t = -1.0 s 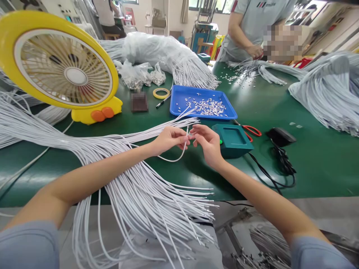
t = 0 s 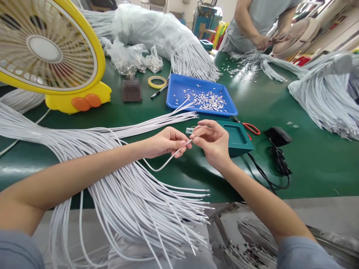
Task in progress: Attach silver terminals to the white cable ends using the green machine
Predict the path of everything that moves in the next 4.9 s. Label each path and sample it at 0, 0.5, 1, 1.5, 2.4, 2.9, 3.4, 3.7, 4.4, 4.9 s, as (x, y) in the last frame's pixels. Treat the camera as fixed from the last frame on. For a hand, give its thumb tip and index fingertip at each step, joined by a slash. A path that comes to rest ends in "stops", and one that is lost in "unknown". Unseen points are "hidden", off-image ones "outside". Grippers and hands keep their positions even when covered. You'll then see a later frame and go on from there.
left hand: (192, 144)/(190, 149) (192, 146)/(189, 145) (192, 150)/(188, 146) (193, 148)/(188, 145) (192, 144)/(187, 142) (193, 141)/(188, 145) (193, 144)/(189, 145) (195, 144)/(190, 147) (194, 144)/(189, 147) (196, 145)/(188, 143)
right hand: (190, 139)/(196, 123) (196, 132)/(195, 122) (190, 135)/(194, 122) (193, 136)/(193, 126) (187, 139)/(188, 130) (192, 134)/(193, 119) (188, 136)/(193, 122) (190, 138)/(196, 131) (187, 139)/(196, 132) (190, 136)/(193, 128)

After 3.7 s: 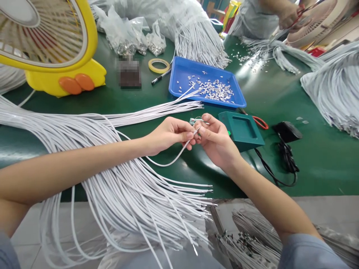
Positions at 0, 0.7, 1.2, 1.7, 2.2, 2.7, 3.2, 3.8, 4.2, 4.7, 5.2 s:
white cable: (174, 161) (174, 161) (175, 160) (174, 162) (175, 150) (172, 157) (170, 153) (170, 155) (170, 156) (170, 156) (135, 160)
left hand: (203, 136)/(196, 140) (203, 136)/(195, 140) (204, 137)/(194, 136) (203, 136)/(195, 140) (193, 125)/(190, 130) (195, 127)/(193, 131) (187, 125)/(187, 130) (188, 126)/(189, 118) (187, 126)/(189, 122) (186, 126)/(187, 121) (223, 159)/(229, 154)
right hand: (198, 129)/(205, 122) (194, 130)/(205, 122) (197, 127)/(201, 118) (193, 130)/(202, 122) (199, 125)/(202, 115) (198, 123)/(193, 124) (194, 127)/(195, 132) (204, 127)/(206, 127) (202, 128)/(203, 129) (212, 115)/(204, 113) (203, 116)/(192, 113)

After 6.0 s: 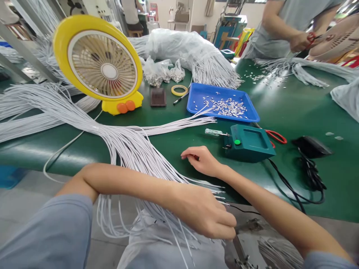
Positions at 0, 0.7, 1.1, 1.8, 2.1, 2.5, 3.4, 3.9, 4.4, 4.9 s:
white cable: (168, 182) (183, 122) (190, 114) hidden hidden hidden hidden hidden hidden hidden
left hand: (232, 234)/(224, 227) (170, 125)/(171, 125) (182, 117)/(181, 120) (223, 140)/(213, 149) (215, 139)/(210, 141) (215, 139)/(209, 140) (215, 139)/(209, 141) (214, 137)/(210, 140) (215, 141)/(209, 139) (215, 144)/(209, 140)
right hand: (190, 156)/(181, 159) (185, 168)/(176, 172) (185, 168)/(177, 172) (208, 135)/(204, 135) (211, 133)/(206, 131) (208, 133)/(207, 133) (208, 132)/(207, 134) (221, 125)/(221, 127) (213, 130)/(218, 123) (212, 132)/(214, 125)

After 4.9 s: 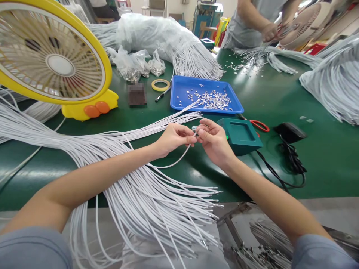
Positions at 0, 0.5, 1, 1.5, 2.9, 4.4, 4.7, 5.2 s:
white cable: (178, 161) (178, 161) (177, 160) (176, 162) (178, 162) (177, 157) (176, 161) (170, 147)
left hand: (201, 145)/(195, 140) (202, 142)/(196, 139) (201, 139)/(195, 139) (201, 134)/(194, 139) (200, 136)/(196, 139) (194, 126)/(192, 132) (197, 132)/(194, 137) (190, 133)/(192, 137)
right hand: (197, 131)/(199, 122) (198, 131)/(200, 120) (194, 132)/(196, 123) (198, 129)/(196, 117) (197, 130)/(200, 117) (197, 128)/(199, 114) (197, 128)/(194, 126) (192, 133)/(194, 139)

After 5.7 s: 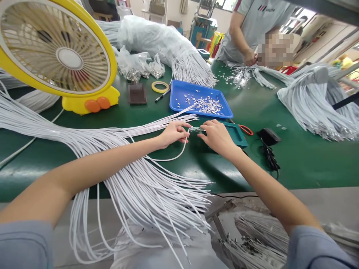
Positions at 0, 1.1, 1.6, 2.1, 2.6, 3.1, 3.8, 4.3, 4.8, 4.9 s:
white cable: (177, 156) (177, 154) (176, 154) (175, 152) (198, 151) (220, 147) (158, 123) (167, 110) hidden hidden
white cable: hidden hidden hidden hidden hidden hidden hidden hidden (208, 181) (181, 165)
left hand: (191, 134)/(192, 127) (190, 134)/(190, 127) (188, 135)/(190, 128) (187, 130)/(189, 123) (227, 139)/(216, 138) (244, 144)/(231, 146) (156, 122)/(156, 120) (166, 113)/(161, 116) (230, 186)/(218, 185) (215, 157)/(203, 161)
right hand: (200, 133)/(201, 131) (200, 132)/(204, 133) (197, 134)/(202, 133) (209, 119)/(204, 117) (191, 140)/(188, 145) (188, 142)/(180, 144) (181, 177)/(171, 181) (181, 175)/(171, 178) (182, 165)/(183, 165) (188, 146)/(184, 146)

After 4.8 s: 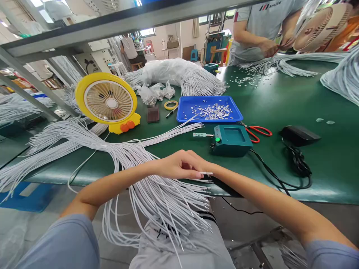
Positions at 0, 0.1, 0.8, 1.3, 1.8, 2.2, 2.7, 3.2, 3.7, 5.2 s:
white cable: (188, 173) (174, 164) (174, 161) (172, 161) (169, 157) (172, 160) (174, 161) (175, 161) (177, 162) (177, 163)
left hand: (203, 175)/(200, 178) (194, 153)/(191, 159) (187, 148)/(184, 152) (186, 148)/(186, 154) (181, 142)/(184, 146) (184, 147)/(185, 149) (187, 153)/(185, 151) (186, 149)/(186, 148) (187, 153)/(186, 150) (187, 152)/(186, 150)
right hand: (179, 165)/(181, 166) (184, 149)/(182, 150) (182, 145)/(182, 144) (184, 149)/(186, 148) (194, 133)/(197, 136) (185, 145)/(186, 136) (184, 145)/(191, 136) (185, 143)/(190, 137) (184, 144)/(188, 137) (186, 143)/(186, 135)

